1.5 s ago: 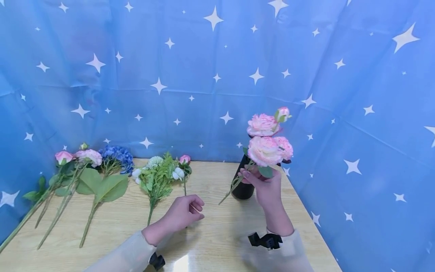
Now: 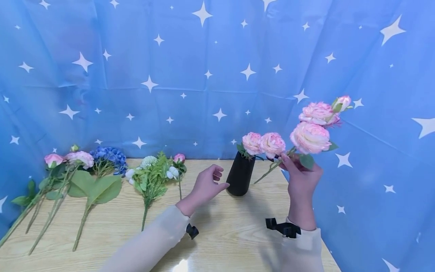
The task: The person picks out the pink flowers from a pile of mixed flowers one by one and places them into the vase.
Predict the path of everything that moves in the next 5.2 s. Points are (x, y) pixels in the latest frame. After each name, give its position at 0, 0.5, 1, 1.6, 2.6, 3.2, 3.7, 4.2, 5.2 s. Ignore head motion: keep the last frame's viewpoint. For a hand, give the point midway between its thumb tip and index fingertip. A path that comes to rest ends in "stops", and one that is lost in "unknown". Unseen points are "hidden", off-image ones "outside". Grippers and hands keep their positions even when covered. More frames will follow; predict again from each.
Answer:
pink peony stem with two blooms and a bud: (307, 141) (313, 142) (317, 145) (330, 151) (316, 148) (294, 148) (282, 149) (271, 150) (263, 149)
left hand: (232, 178) (241, 169) (244, 168) stops
right hand: (292, 159) (296, 152) (300, 149) (306, 149) (293, 148) (278, 151) (267, 156) (260, 156) (257, 157)

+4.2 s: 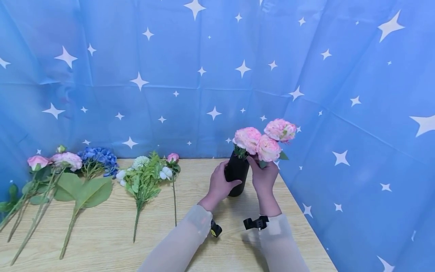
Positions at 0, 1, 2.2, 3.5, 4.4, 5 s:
pink peony stem with two blooms and a bud: (267, 149) (259, 148) stops
left hand: (241, 170) (240, 170) (240, 170) (236, 176) (207, 172) (179, 172)
right hand: (256, 155) (252, 156) (248, 160) stops

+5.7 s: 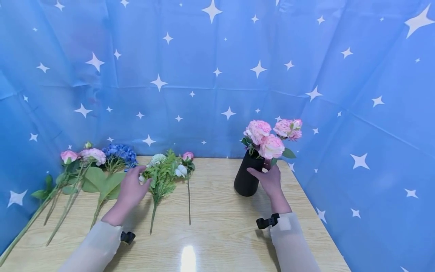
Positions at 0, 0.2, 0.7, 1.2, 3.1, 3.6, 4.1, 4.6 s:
pink peony stem with two blooms and a bud: (80, 177) (80, 177) (80, 177) (80, 177) (82, 178) (84, 172) (84, 161) (95, 153)
left hand: (152, 173) (144, 175) (114, 182) (84, 190) (75, 213) (80, 205) (82, 195) (97, 190)
right hand: (262, 160) (262, 160) (262, 159) (262, 159) (262, 159) (262, 158) (262, 159) (284, 157)

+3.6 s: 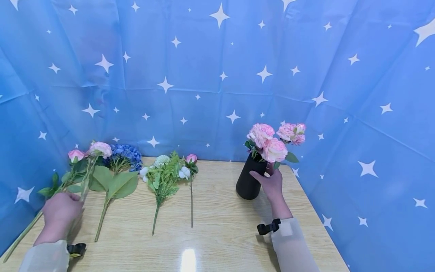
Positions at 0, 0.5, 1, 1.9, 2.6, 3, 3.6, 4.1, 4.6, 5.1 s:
pink peony stem with two blooms and a bud: (90, 171) (90, 159) (101, 152) (166, 139) (194, 139) (206, 150) (218, 164) (228, 169) (230, 171) (232, 171)
left hand: (84, 203) (86, 194) (101, 189) (159, 177) (189, 178) (203, 193) (213, 205) (216, 210) (217, 212) (219, 213)
right hand: (265, 162) (266, 163) (288, 162) (317, 162) (265, 166) (239, 173) (226, 178) (228, 178) (231, 175) (233, 176)

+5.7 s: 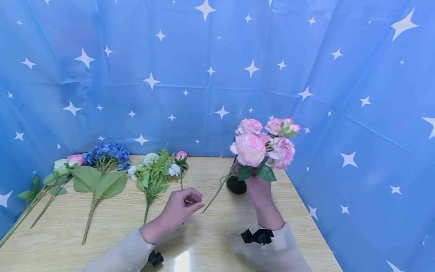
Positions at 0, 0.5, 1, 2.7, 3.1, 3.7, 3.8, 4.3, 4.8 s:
pink peony stem with two blooms and a bud: (246, 160) (281, 151) (313, 150) (317, 153) (299, 152) (285, 150) (282, 150) (272, 150) (270, 150)
left hand: (209, 202) (219, 182) (236, 174) (247, 171) stops
right hand: (244, 164) (275, 153) (300, 149) (314, 152) (299, 148) unknown

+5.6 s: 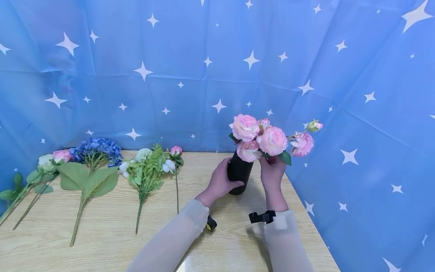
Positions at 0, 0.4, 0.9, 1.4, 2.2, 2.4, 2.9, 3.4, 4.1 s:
right hand: (266, 148) (267, 149) (263, 157) (250, 159) (246, 159) stops

